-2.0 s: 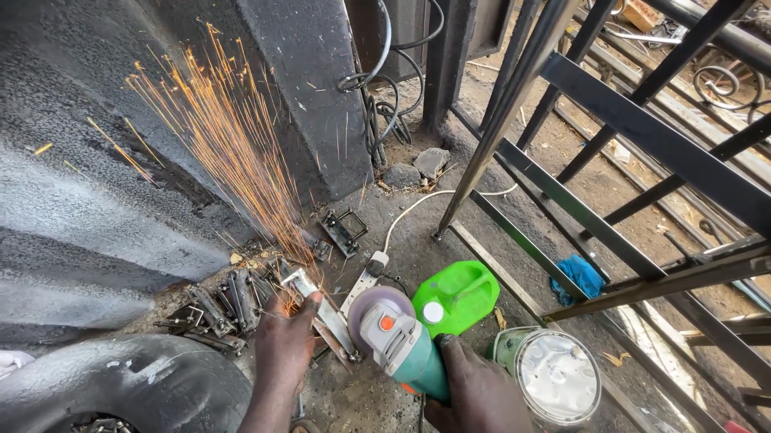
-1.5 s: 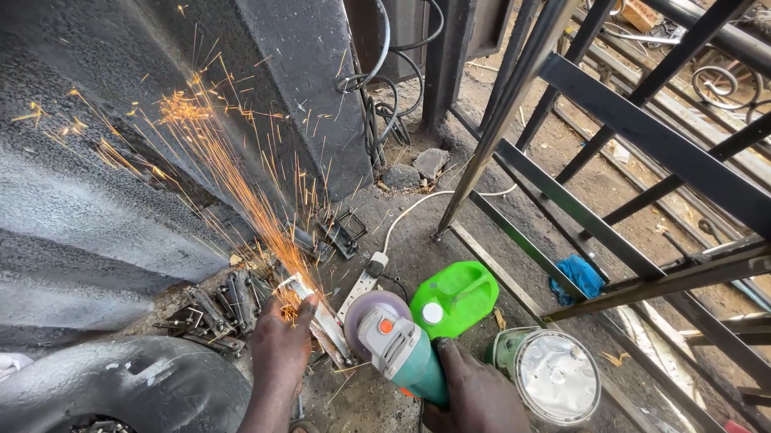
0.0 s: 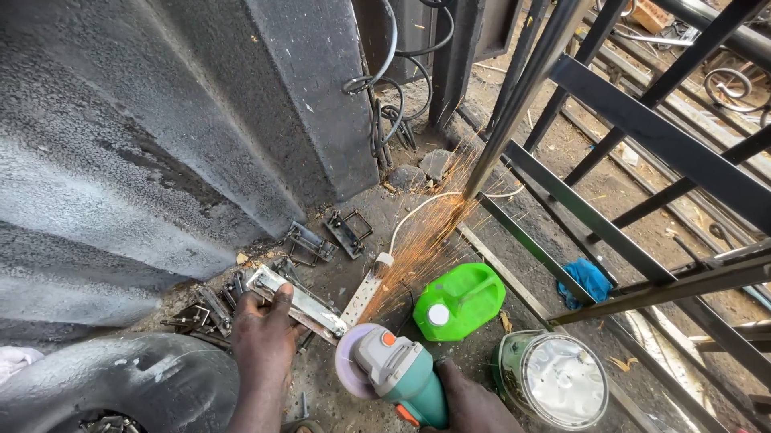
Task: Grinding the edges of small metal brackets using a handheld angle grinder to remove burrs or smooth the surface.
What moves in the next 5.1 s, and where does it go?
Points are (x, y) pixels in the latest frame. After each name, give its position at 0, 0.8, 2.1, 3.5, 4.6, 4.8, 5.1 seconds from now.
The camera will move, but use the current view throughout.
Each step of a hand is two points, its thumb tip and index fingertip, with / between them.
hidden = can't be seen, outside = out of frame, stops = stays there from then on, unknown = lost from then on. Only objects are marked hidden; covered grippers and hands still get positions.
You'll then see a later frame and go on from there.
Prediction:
teal and grey angle grinder: (395, 373) (407, 356) (400, 364) (442, 308) stops
small metal bracket: (298, 303) (303, 304) (304, 302) (381, 348) (378, 348) stops
left hand: (285, 285)/(248, 291) (291, 288)/(281, 297) (293, 289)/(289, 305) (388, 340)/(368, 321) (386, 342)/(376, 328) (382, 340)/(365, 321) (380, 337)/(370, 323)
right hand: (421, 432)/(435, 362) (435, 418)/(439, 354) (429, 423)/(430, 359) (459, 369)/(476, 325) (460, 369)/(479, 336) (456, 369)/(478, 336) (454, 370)/(472, 330)

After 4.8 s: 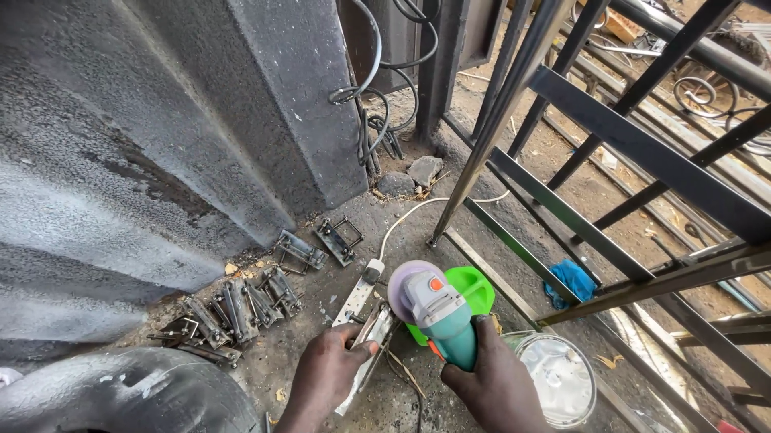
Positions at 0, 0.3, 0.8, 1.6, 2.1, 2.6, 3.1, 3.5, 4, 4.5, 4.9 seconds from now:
teal and grey angle grinder: (438, 313) (435, 312) (432, 314) (435, 314) (415, 340) (399, 359) (397, 353) (397, 356) (402, 353) (401, 359) (401, 352)
small metal bracket: (367, 350) (367, 353) (362, 334) (360, 329) (315, 318) (299, 311) (295, 308) (302, 304) (302, 303) (302, 303) (296, 307)
left hand: (375, 347)/(358, 328) (373, 344)/(363, 331) (366, 343)/(353, 323) (356, 339)/(355, 325) (317, 304)/(275, 309) (302, 302)/(255, 301) (299, 298)/(251, 301) (308, 297)/(293, 313) (305, 299)/(285, 294) (303, 293)/(255, 295) (299, 296)/(253, 297)
right hand: (448, 374)/(469, 340) (447, 374)/(464, 334) (443, 377)/(461, 338) (443, 373)/(462, 336) (429, 398)/(445, 352) (424, 419)/(431, 356) (422, 416)/(428, 360) (423, 419)/(428, 357) (423, 416)/(432, 369) (421, 422)/(431, 368) (423, 415)/(431, 367)

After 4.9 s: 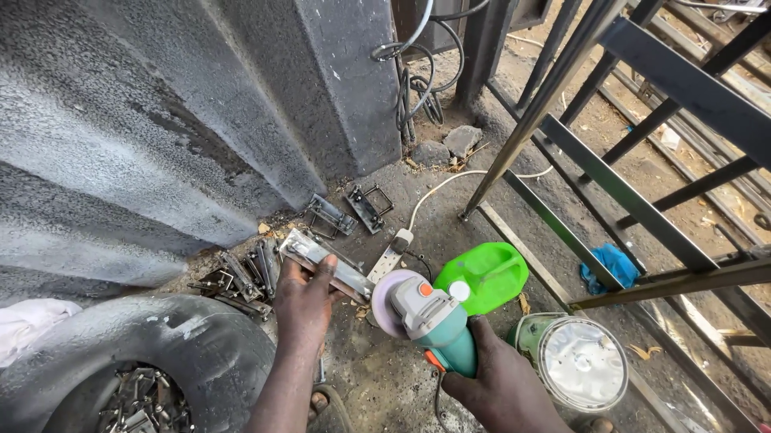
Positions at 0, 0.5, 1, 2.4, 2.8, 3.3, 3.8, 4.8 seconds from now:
teal and grey angle grinder: (428, 319) (432, 316) (436, 318) (433, 320) (459, 297) (474, 285) (490, 274) (497, 272)
small metal bracket: (326, 266) (339, 264) (337, 266) (330, 270) (343, 292) (351, 275) (304, 245) (366, 284)
left hand: (330, 255)/(284, 253) (346, 258)/(309, 255) (341, 258)/(325, 273) (326, 256)/(291, 251) (351, 281)/(339, 271) (349, 289)/(341, 273) (279, 246)/(275, 224) (192, 253)/(205, 265)
right hand: (446, 381)/(457, 336) (448, 377)/(462, 337) (451, 377)/(461, 333) (453, 379)/(465, 329) (467, 357)/(491, 322) (477, 344)/(502, 311) (491, 331)/(514, 304) (487, 321)/(511, 297)

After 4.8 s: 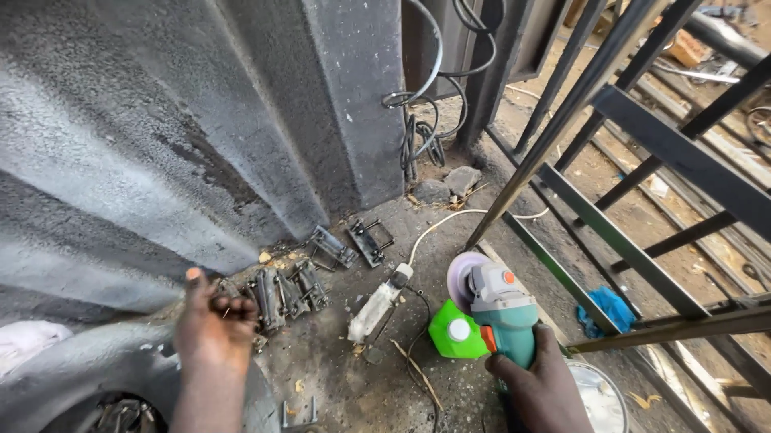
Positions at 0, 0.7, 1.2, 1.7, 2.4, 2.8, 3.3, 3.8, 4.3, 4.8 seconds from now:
teal and grey angle grinder: (500, 309) (498, 325) (491, 330) (484, 334) (473, 322) (484, 315) (487, 314) (483, 317) (465, 330) (463, 333)
small metal bracket: (371, 315) (397, 370) (400, 365) (375, 359) (355, 310) (369, 299) (376, 312) (420, 337) (404, 331) (402, 335)
left hand: (204, 277)/(215, 290) (384, 347)/(386, 353) (409, 373)/(412, 367) (360, 352)/(366, 359) (307, 287)/(327, 296) (309, 256)/(319, 275) (379, 278)/(377, 278) (395, 287)/(421, 299) (375, 280)/(380, 292) (374, 286)/(396, 291)
right hand: (490, 359)/(513, 335) (491, 376)/(506, 350) unknown

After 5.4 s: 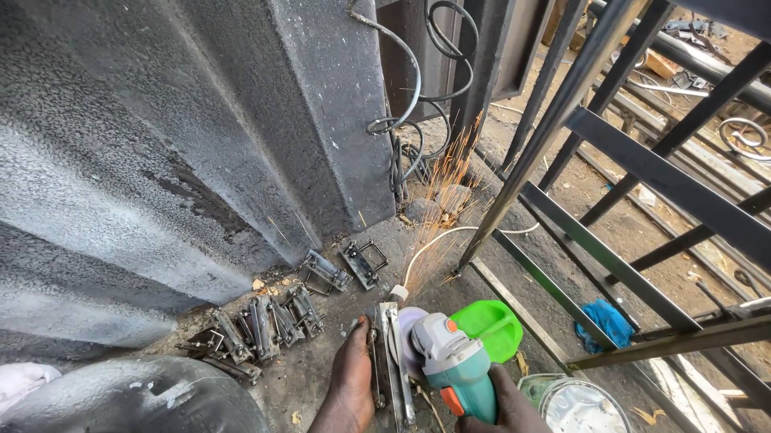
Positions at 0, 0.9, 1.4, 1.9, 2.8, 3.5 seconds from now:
teal and grey angle grinder: (451, 360) (459, 350) (435, 373) (425, 386) (408, 405) (435, 365)
small metal bracket: (390, 364) (392, 364) (367, 354) (328, 332) (311, 324) (315, 326)
left hand: (362, 319)/(385, 322) (363, 314)/(400, 334) (342, 309)/(369, 319) (304, 294)/(327, 303) (271, 297)/(302, 306) (273, 293)/(303, 294)
right hand: (458, 421)/(465, 362) (470, 413)/(481, 362) outside/(465, 361) outside/(449, 366) outside/(451, 388) (452, 429)/(458, 371)

